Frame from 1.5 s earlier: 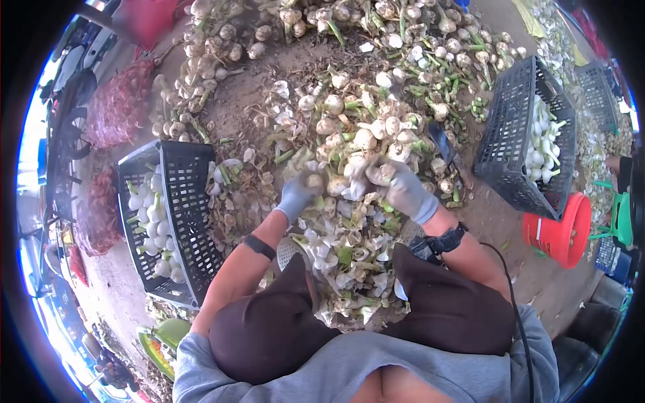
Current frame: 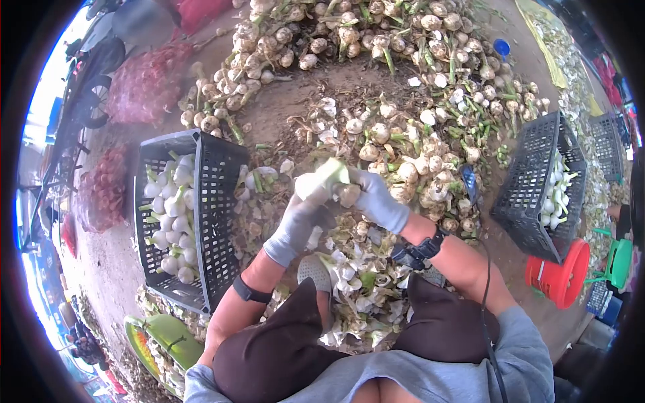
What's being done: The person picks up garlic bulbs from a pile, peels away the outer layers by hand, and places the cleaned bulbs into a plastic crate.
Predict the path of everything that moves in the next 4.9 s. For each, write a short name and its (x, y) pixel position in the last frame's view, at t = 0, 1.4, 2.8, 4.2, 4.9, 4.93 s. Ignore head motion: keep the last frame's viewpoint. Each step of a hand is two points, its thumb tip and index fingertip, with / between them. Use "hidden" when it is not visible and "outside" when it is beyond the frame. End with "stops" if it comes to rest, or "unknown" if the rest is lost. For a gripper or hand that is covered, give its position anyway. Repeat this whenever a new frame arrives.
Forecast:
garlic bulb with green stem: (312, 187) (168, 206) (168, 206) hidden hidden hidden
garlic bulb with green stem: hidden hidden (303, 186) (174, 207) stops
garlic bulb with green stem: hidden hidden hidden (325, 183) (310, 186) (310, 187)
left hand: (311, 183)/(329, 180) (292, 189)/(303, 175) (294, 187)/(315, 180) (304, 182)/(304, 171) (323, 197)/(304, 177) (321, 196)/(305, 179)
right hand: (338, 188)/(331, 177) (375, 134)/(370, 118) (325, 177)/(317, 184) (320, 180)/(315, 170) (320, 177)/(320, 187) (321, 179)/(321, 188)

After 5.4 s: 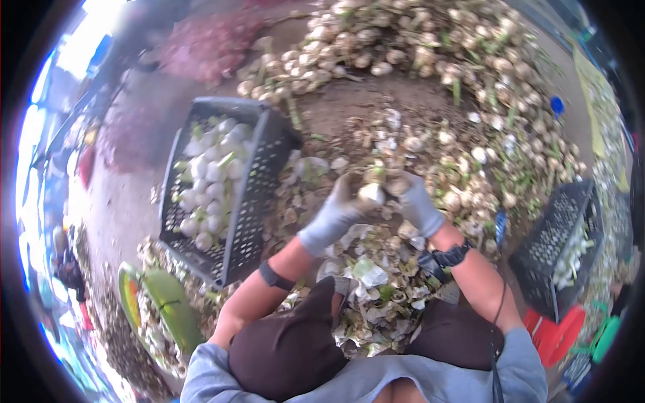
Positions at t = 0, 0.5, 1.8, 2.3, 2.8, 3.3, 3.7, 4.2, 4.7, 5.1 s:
garlic bulb with green stem: (371, 194) (355, 188) (585, 224) hidden hidden hidden hidden hidden hidden hidden
garlic bulb with green stem: hidden hidden hidden hidden (451, 196) (425, 199) (420, 193) (431, 193) (424, 198) (430, 198)
left hand: (373, 196)/(368, 175) (346, 181)/(359, 176) (401, 157)/(389, 144) (420, 151)/(416, 132) (453, 212)/(453, 182) (429, 197)/(433, 192) (425, 194)/(434, 197) (417, 197)/(419, 185) (419, 202)/(417, 192) (420, 206)/(423, 201)
right hand: (385, 191)/(378, 177) (378, 193)/(368, 194) (580, 235)/(575, 206) (517, 219)/(494, 209) (475, 196)/(455, 192) (441, 201)/(435, 200) (446, 194)/(433, 184) (474, 180)/(469, 178) (424, 211)/(434, 184) (449, 197)/(457, 185)

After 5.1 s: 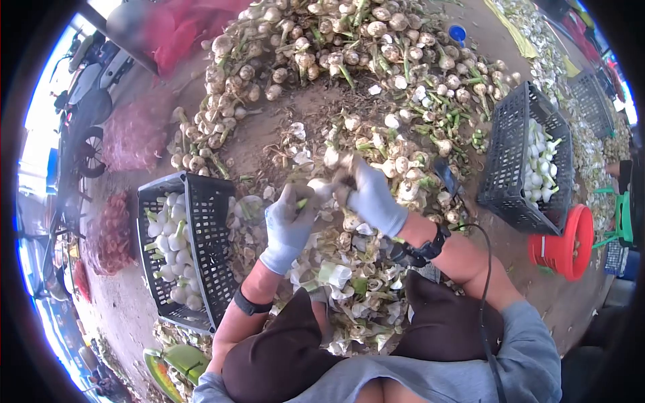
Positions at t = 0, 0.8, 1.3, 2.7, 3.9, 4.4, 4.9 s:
garlic bulb with green stem: (319, 190) (345, 196) (342, 196) hidden hidden hidden hidden
garlic bulb with green stem: hidden hidden hidden (321, 216) (286, 203) (289, 217) hidden
left hand: (313, 201)/(312, 197) (346, 215)/(332, 203) (319, 210)/(321, 205) (323, 232)/(322, 199) (280, 215)/(280, 198) (273, 230)/(274, 223) (265, 222)/(278, 208)
right hand: (340, 181)/(343, 166) (390, 166)/(383, 161) (374, 195)/(367, 178) (341, 204)/(331, 208) (307, 203)/(299, 202) (345, 128)/(338, 126) (352, 231)/(344, 221)

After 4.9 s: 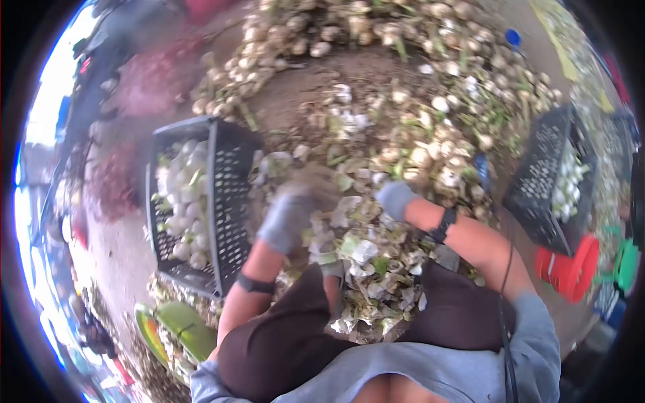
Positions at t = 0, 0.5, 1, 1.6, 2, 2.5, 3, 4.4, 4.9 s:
large garlic bulb with green stem: hidden (325, 184) (335, 184) (319, 174) (333, 178) (350, 174) (292, 171) (308, 171) (316, 171)
left hand: (306, 183)/(320, 169) (338, 188)/(311, 159) (349, 197)/(324, 166) (312, 173)/(336, 175) (322, 178)/(318, 172) (324, 191)/(322, 177) (281, 185)/(278, 159) (307, 189)/(292, 162) (310, 185)/(303, 164)
right hand: (387, 207)/(379, 195) (364, 168)/(355, 171) (352, 169)/(350, 184) (349, 168)/(335, 167) (359, 164)/(350, 155) (418, 115)/(410, 105) (360, 192)/(350, 171) (327, 188)/(332, 143) (351, 156)/(354, 139)

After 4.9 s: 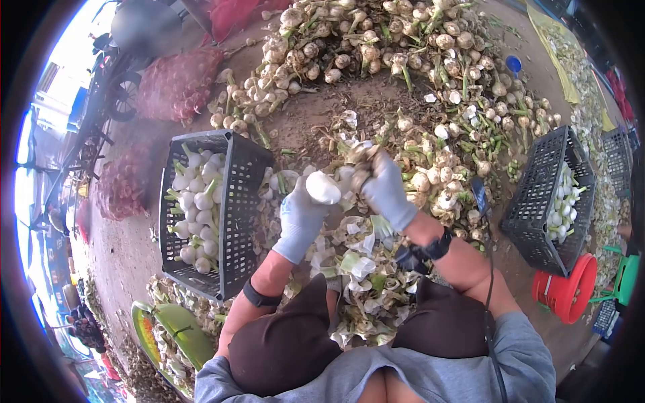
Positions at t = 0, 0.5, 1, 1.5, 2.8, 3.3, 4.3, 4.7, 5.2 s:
large garlic bulb with green stem: (322, 188) (219, 205) (194, 168) (192, 177) hidden hidden hidden hidden hidden
garlic bulb with green stem: hidden hidden hidden hidden hidden (410, 211) (416, 175) (409, 194) (406, 197)
left hand: (317, 200)/(311, 181) (231, 215)/(245, 200) (200, 170)/(191, 164) (188, 188)/(190, 184) (271, 244)/(264, 242) (413, 213)/(415, 215) (404, 182)/(404, 175) (417, 207)/(403, 172) (411, 211)/(403, 188)
right hand: (354, 176)/(358, 161) (362, 195)/(361, 188) (372, 216)/(363, 212) (361, 220)/(357, 220) (404, 197)/(397, 196) (408, 201)/(399, 199) (421, 177)/(420, 162) (426, 186)/(414, 191) (428, 191)/(416, 202)

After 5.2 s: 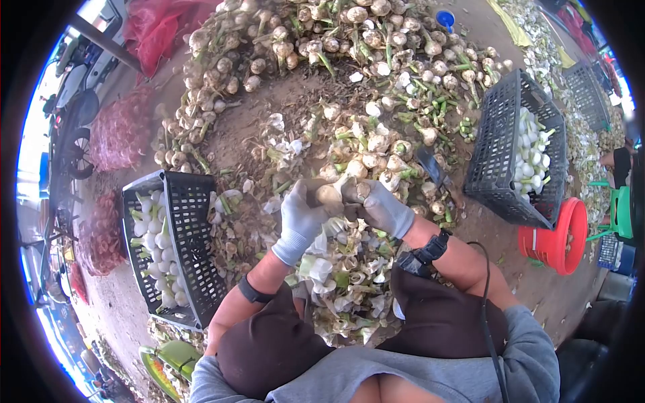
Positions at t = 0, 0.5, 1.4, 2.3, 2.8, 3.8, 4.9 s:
garlic bulb with green stem: (329, 195) (328, 197) (323, 196) (283, 205) (489, 158) hidden hidden
garlic bulb with green stem: hidden hidden hidden hidden hidden (354, 195) (339, 196)
left hand: (339, 208)/(325, 186) (340, 206)/(326, 185) (324, 197)/(331, 182) (269, 204)/(263, 198) (317, 193)/(308, 164) (356, 206)/(346, 175) (327, 196)/(329, 188)
right hand: (349, 184)/(341, 198) (346, 186)/(338, 198) (338, 198)/(332, 187) (358, 242)/(344, 238) (526, 180)/(486, 113) (376, 175)/(355, 184) (359, 184)/(353, 173)

